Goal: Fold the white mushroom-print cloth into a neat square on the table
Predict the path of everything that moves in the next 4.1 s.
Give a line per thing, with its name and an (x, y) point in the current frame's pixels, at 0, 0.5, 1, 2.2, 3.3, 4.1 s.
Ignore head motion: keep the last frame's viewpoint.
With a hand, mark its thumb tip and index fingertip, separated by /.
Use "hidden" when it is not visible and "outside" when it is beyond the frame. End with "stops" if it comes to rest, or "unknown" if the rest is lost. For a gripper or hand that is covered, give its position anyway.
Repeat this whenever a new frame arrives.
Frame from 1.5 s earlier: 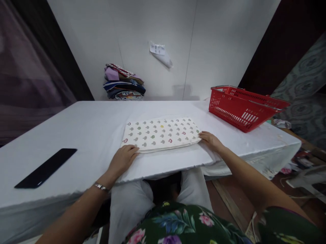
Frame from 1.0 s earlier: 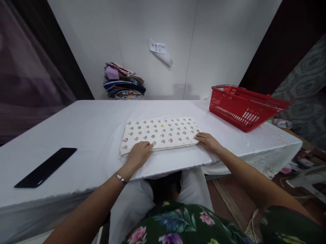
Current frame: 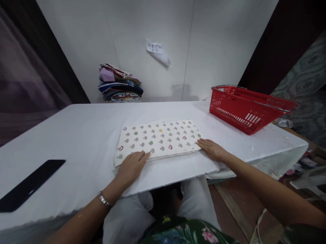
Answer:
white mushroom-print cloth: (160, 140) (160, 139) (161, 140) (163, 136) (165, 149) (163, 145)
left hand: (141, 161)/(148, 154) (128, 162)/(141, 153) (127, 162)/(141, 152) (121, 158)/(128, 152) (131, 129)/(131, 131) (145, 127)/(146, 127)
right hand: (204, 148)/(196, 144) (203, 146)/(195, 142) (203, 145)/(195, 140) (203, 141)/(197, 138) (190, 123)/(186, 121) (179, 123)/(177, 123)

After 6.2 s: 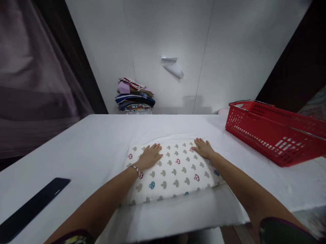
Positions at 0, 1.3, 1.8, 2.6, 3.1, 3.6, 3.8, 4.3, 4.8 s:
left hand: (161, 155)/(161, 147) (127, 178)/(124, 174) (128, 177)/(124, 180) (126, 183)/(120, 174) (142, 181)/(138, 169) (151, 158)/(147, 149) (151, 157)/(147, 149) (151, 156)/(147, 149) (147, 179)/(146, 165)
right hand: (192, 147)/(194, 141) (214, 158)/(217, 155) unknown

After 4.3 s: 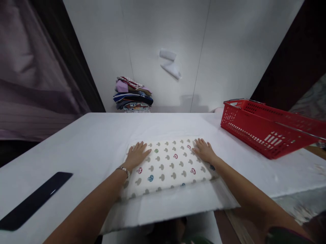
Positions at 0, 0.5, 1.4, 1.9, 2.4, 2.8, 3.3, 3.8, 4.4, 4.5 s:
left hand: (150, 151)/(146, 145) (147, 170)/(146, 159) (124, 191)/(118, 193) (120, 192)/(116, 194) (126, 185)/(123, 173) (132, 186)/(132, 175) (150, 155)/(145, 147) (148, 155)/(143, 146) (147, 145)/(147, 144) (148, 144)/(147, 141)
right hand: (193, 148)/(195, 141) (199, 161)/(199, 152) (216, 162)/(219, 169) (218, 164)/(221, 160) (206, 166)/(206, 155) (197, 175)/(194, 164) (158, 153)/(160, 144) (175, 146)/(176, 139) (190, 141)/(187, 137) (190, 142)/(188, 137)

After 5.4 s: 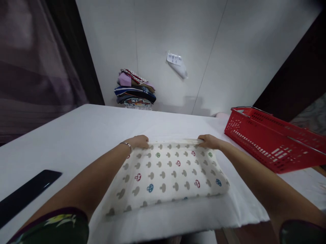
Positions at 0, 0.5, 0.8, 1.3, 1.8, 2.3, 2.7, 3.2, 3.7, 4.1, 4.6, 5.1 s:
white mushroom-print cloth: (169, 172) (174, 158) (189, 112) (176, 152) (176, 166) (173, 175) (164, 182) (151, 179) (145, 177) (148, 174) (162, 175) (169, 165)
left hand: (146, 147)/(148, 146) (146, 128)/(147, 124) (147, 105)/(146, 98) (141, 163)/(147, 164) (131, 182)/(142, 176) (120, 183)/(126, 177) (120, 185)/(125, 182) (117, 186)/(122, 184) (120, 186)/(122, 184) (115, 186)/(119, 181) (116, 185)/(119, 185) (151, 165)/(152, 155)
right hand: (201, 145)/(198, 144) (211, 132)/(208, 131) (226, 111)/(222, 108) (214, 165)/(207, 162) (217, 180)/(209, 176) (201, 185)/(195, 178) (151, 184)/(148, 183) (131, 188)/(130, 184) (126, 181)/(126, 182) (124, 184)/(125, 184) (142, 179)/(138, 178) (152, 187)/(152, 169)

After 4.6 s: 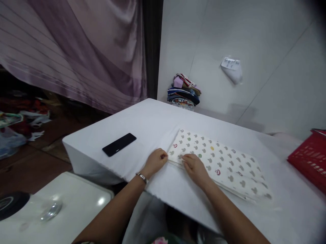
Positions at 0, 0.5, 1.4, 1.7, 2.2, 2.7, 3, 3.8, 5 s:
left hand: (165, 157)/(167, 158) (193, 154)/(194, 147) (190, 154)/(188, 146) stops
right hand: (185, 161)/(181, 160) (189, 172)/(191, 159) (294, 205)/(288, 206) (273, 193)/(278, 207) (267, 190)/(275, 202) (272, 196)/(273, 200) (267, 194)/(276, 208) (264, 192)/(275, 199) (269, 197)/(275, 200)

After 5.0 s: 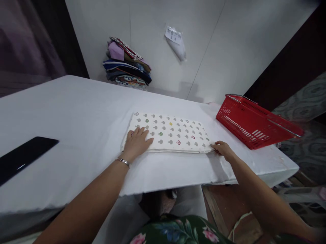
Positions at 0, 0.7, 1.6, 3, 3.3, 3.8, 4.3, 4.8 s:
right hand: (210, 146)/(213, 146) (209, 140)/(214, 143) (210, 143)/(211, 144) (209, 143)/(213, 145) (210, 142)/(213, 145) (209, 137)/(213, 140) (207, 145)/(213, 146) (205, 141)/(210, 143)

